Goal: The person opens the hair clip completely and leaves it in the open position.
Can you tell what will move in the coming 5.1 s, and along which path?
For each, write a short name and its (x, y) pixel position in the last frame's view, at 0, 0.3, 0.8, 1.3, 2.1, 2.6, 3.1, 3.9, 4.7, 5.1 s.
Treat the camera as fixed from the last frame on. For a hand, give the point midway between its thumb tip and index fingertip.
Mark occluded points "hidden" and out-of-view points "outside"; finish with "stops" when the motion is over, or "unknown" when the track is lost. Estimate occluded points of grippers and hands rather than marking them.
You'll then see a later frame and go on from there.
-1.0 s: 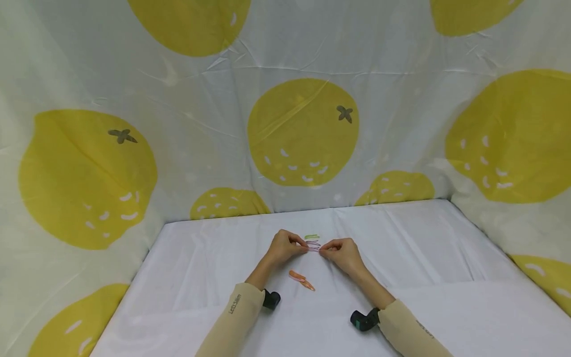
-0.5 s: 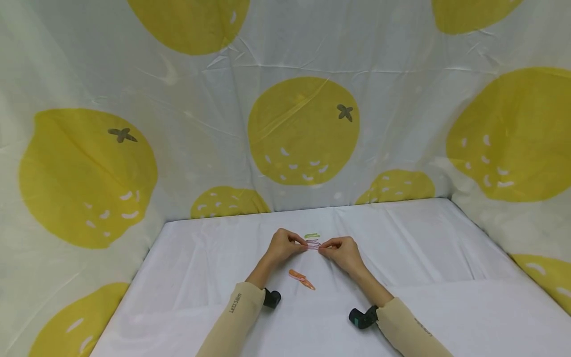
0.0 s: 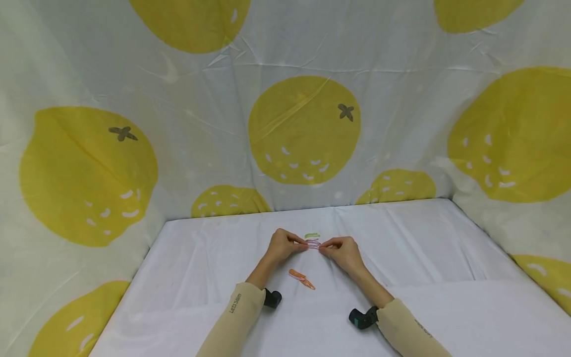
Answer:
orange hair clip: (298, 273) (298, 273) (298, 273) (298, 273) (298, 274) (302, 278) (305, 279) (307, 283) (311, 277) (312, 278)
left hand: (301, 246) (298, 248) (293, 261) (288, 268) (288, 277) (291, 283) (295, 284) (298, 285) (298, 280) (304, 284)
right hand: (314, 249) (314, 249) (314, 251) (313, 270) (309, 282) (307, 284) (307, 286) (307, 287) (309, 283) (307, 278)

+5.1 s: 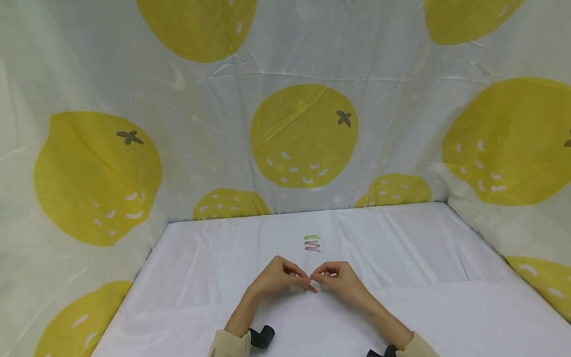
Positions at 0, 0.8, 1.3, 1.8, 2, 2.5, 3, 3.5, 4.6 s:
orange hair clip: (311, 278) (310, 271) (312, 264) (313, 266) (314, 268) (314, 272) (316, 274) (313, 269) (312, 261)
left hand: (304, 283) (305, 269) (300, 266) (303, 268) (304, 270) (307, 274) (309, 277) (306, 264) (301, 263)
right hand: (306, 278) (304, 283) (309, 269) (311, 272) (312, 273) (313, 276) (307, 273) (307, 277) (313, 266)

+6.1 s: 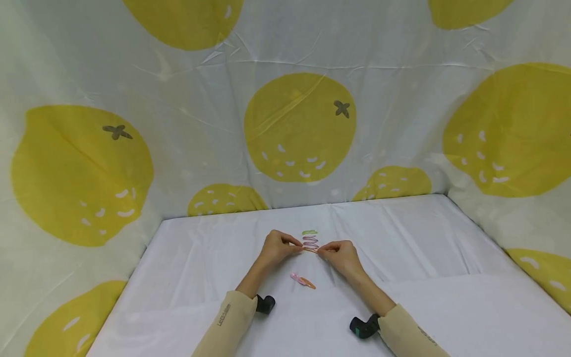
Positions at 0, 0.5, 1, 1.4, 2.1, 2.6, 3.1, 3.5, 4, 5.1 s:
pink hair clip: (297, 278) (297, 278) (297, 279) (300, 278) (303, 286) (307, 281) (311, 280) (307, 268) (310, 268) (307, 272)
left hand: (296, 249) (289, 269) (288, 278) (288, 283) (292, 288) (300, 287) (303, 281) (301, 269) stops
right hand: (313, 253) (310, 266) (304, 282) (304, 287) (301, 287) (302, 276) (302, 273) (304, 278) (308, 268) (303, 286)

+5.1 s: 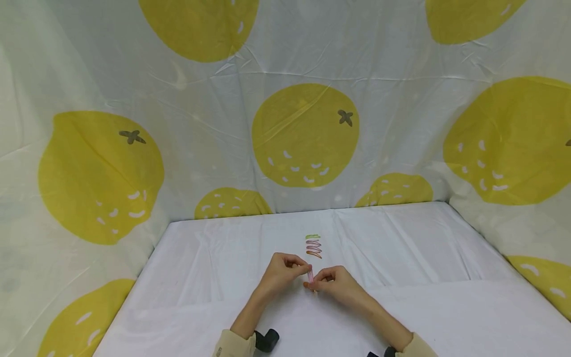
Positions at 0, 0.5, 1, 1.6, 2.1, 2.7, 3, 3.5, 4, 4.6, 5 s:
pink hair clip: (310, 274) (309, 266) (313, 265) (313, 265) (313, 265) (312, 267) (312, 268) (313, 262) (315, 259) stops
left hand: (304, 270) (297, 267) (302, 268) (303, 270) (302, 266) (301, 270) (300, 271) (302, 264) (302, 259) stops
right hand: (306, 287) (311, 268) (315, 264) (314, 269) (311, 270) (312, 270) (313, 273) (315, 266) stops

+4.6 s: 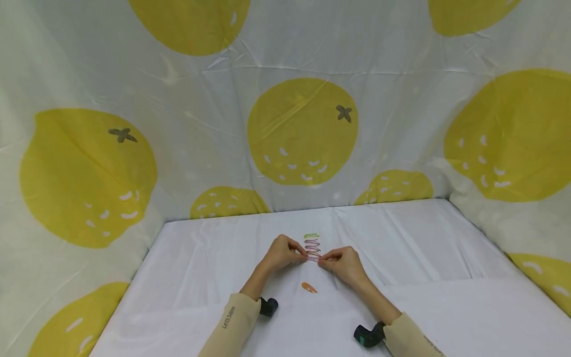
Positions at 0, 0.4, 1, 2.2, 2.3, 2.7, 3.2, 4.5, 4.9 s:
orange hair clip: (309, 288) (309, 288) (309, 288) (307, 287) (307, 287) (307, 287) (307, 284) (310, 265) (311, 266)
left hand: (301, 259) (301, 259) (292, 264) (294, 286) (295, 287) (295, 288) (297, 283) (298, 269) (298, 268)
right hand: (314, 263) (314, 263) (313, 262) (306, 287) (306, 289) (307, 292) (307, 290) (309, 270) (308, 272)

